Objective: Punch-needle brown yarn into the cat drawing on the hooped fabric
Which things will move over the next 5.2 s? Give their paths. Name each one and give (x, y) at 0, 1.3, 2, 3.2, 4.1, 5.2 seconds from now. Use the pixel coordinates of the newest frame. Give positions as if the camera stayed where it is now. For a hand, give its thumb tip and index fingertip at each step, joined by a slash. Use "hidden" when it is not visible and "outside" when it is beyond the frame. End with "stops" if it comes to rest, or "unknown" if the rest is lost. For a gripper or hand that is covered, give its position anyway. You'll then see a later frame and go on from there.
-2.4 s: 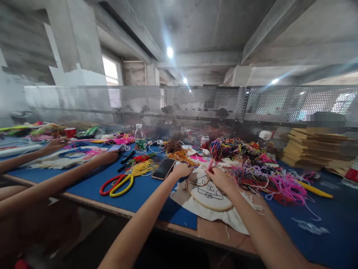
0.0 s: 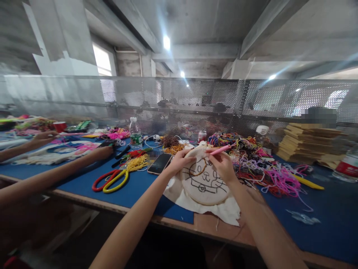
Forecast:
pink punch needle: (220, 150) (222, 154) (218, 154) (223, 152) (220, 152) (207, 162)
right hand: (208, 154)/(206, 152) (208, 155)/(211, 157) (205, 158)/(207, 159) (210, 155)/(211, 156) (208, 155)/(209, 157) (200, 163)/(201, 163)

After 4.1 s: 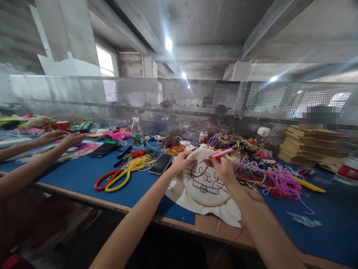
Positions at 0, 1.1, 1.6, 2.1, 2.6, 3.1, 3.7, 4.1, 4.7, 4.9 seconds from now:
pink punch needle: (222, 153) (209, 163) (221, 154) (216, 156) (217, 156) (219, 154) (210, 159) (217, 154) (211, 157) (214, 155)
right hand: (210, 156)/(211, 158) (202, 163)/(202, 164) (210, 157)/(209, 159) (207, 159)/(207, 161) (207, 158)/(206, 160) (209, 157)/(208, 159) (203, 162)/(202, 163) (208, 157)/(207, 160) (203, 161)/(202, 161) (205, 159)/(203, 160)

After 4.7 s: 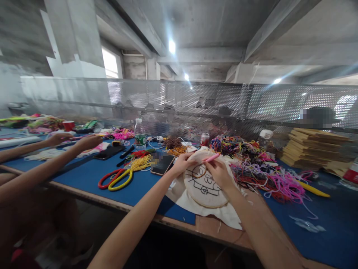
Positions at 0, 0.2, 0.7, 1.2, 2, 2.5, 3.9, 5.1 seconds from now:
pink punch needle: (211, 158) (215, 156) (215, 160) (212, 161) (208, 164) (215, 155) (213, 157) (204, 164)
right hand: (204, 162)/(203, 162) (206, 160)/(204, 161) (204, 163)/(204, 163) (203, 163)/(202, 163) (202, 166)/(199, 165) (207, 160)/(205, 160) (205, 161)/(204, 162) (199, 167)/(198, 167)

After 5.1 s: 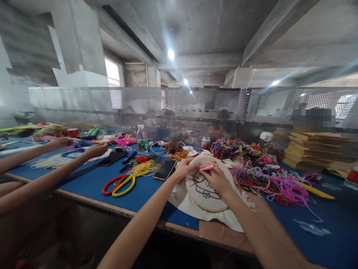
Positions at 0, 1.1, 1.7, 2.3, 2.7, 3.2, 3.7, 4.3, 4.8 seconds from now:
pink punch needle: (206, 168) (212, 162) (208, 165) (209, 164) (212, 162) (213, 161) (212, 162) (206, 167) (212, 162)

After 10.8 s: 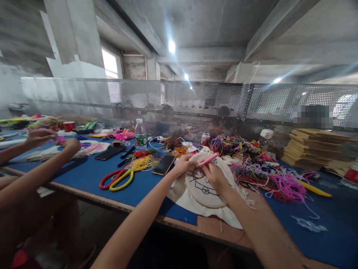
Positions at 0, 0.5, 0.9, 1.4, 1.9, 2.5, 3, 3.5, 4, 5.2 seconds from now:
left hand: (197, 163)/(201, 158) (197, 163)/(200, 161) (197, 163)/(201, 160) (197, 163)/(201, 159) (197, 163)/(200, 161) (186, 154)/(187, 166) (198, 163)/(200, 160) (197, 163)/(201, 160) (197, 163)/(200, 162) (197, 163)/(202, 159)

